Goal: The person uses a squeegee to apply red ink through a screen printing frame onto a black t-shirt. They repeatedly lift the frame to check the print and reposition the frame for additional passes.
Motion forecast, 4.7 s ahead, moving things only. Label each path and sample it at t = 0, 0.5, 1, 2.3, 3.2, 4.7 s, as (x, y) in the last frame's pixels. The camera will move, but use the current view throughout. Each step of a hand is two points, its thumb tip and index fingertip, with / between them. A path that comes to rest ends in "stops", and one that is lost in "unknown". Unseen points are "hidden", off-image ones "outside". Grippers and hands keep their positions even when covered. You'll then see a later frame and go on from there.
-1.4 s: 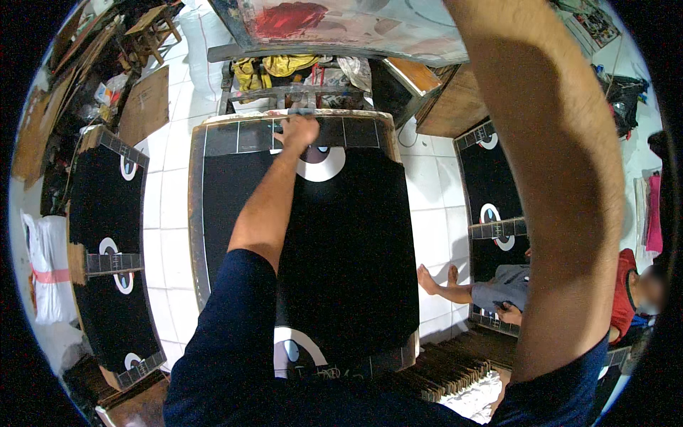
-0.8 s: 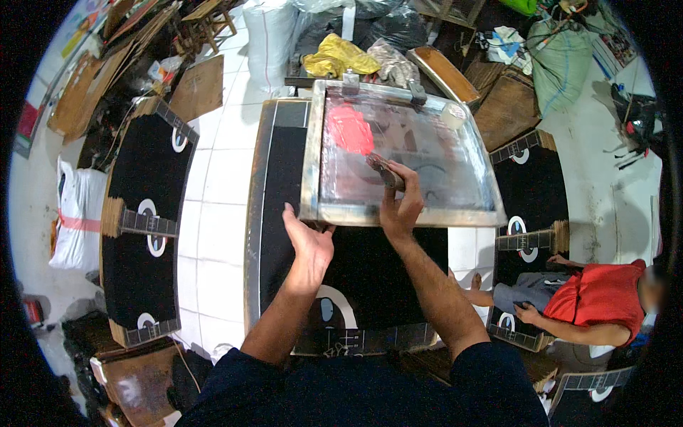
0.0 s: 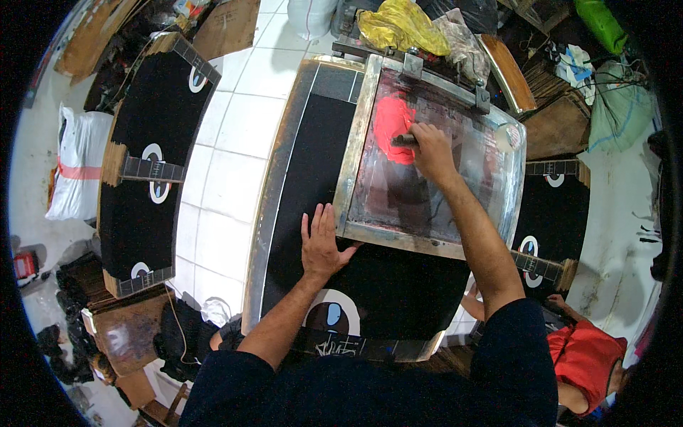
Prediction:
screen printing frame with red ink: (432, 158) (432, 158) (432, 158) (470, 138) (524, 64) (506, 48)
small squeegee: (408, 140) (407, 142) (412, 132) (509, 147) (601, 38) outside
board with black eye-print fabric: hidden hidden hidden hidden (289, 236) (155, 303)
left hand: (357, 245)/(331, 206) (356, 245)/(329, 205) (355, 238)/(336, 206) (377, 210)/(350, 152) (285, 302)/(279, 289) (143, 302)/(134, 300)
right hand: (418, 141)/(408, 127) (417, 144)/(411, 133) (418, 141)/(412, 126) (501, 163)/(514, 154) (598, 37)/(622, 50) (560, 1)/(578, 9)

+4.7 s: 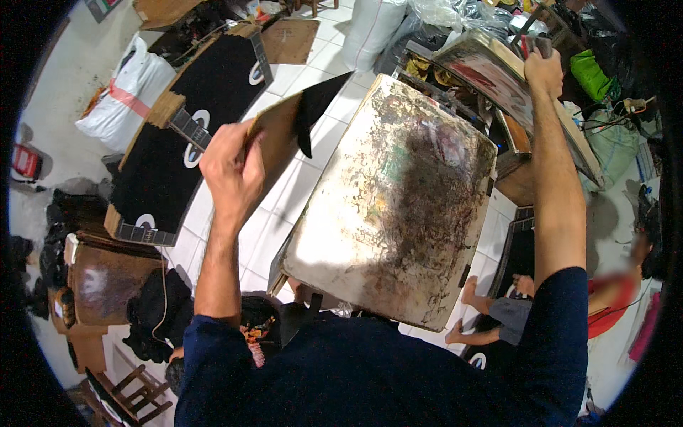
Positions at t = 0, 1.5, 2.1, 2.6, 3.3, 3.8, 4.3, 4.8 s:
screen printing frame with red ink: (507, 85) (507, 93) (518, 99) (529, 110) (518, 97) (473, 161) (450, 170) (450, 170)
small squeegee: (537, 47) hidden hidden hidden hidden (468, 156) (432, 120) (432, 117)
board with black eye-print fabric: (286, 130) (409, 220) (391, 220) (389, 218) (394, 209) stops
left hand: (257, 137)/(259, 125) (287, 238)/(289, 252) (291, 262)/(274, 254) (295, 250)/(278, 237) (297, 248)/(279, 232) (388, 146)/(404, 157) (388, 213)/(375, 173) (384, 215)/(376, 174)
right hand: (534, 49)/(546, 53) (539, 56)/(547, 59) (544, 47)/(553, 49) (546, 33)/(559, 39) (546, 40)/(556, 44) (467, 155)/(475, 154) (436, 124)/(435, 115) (434, 126)/(433, 116)

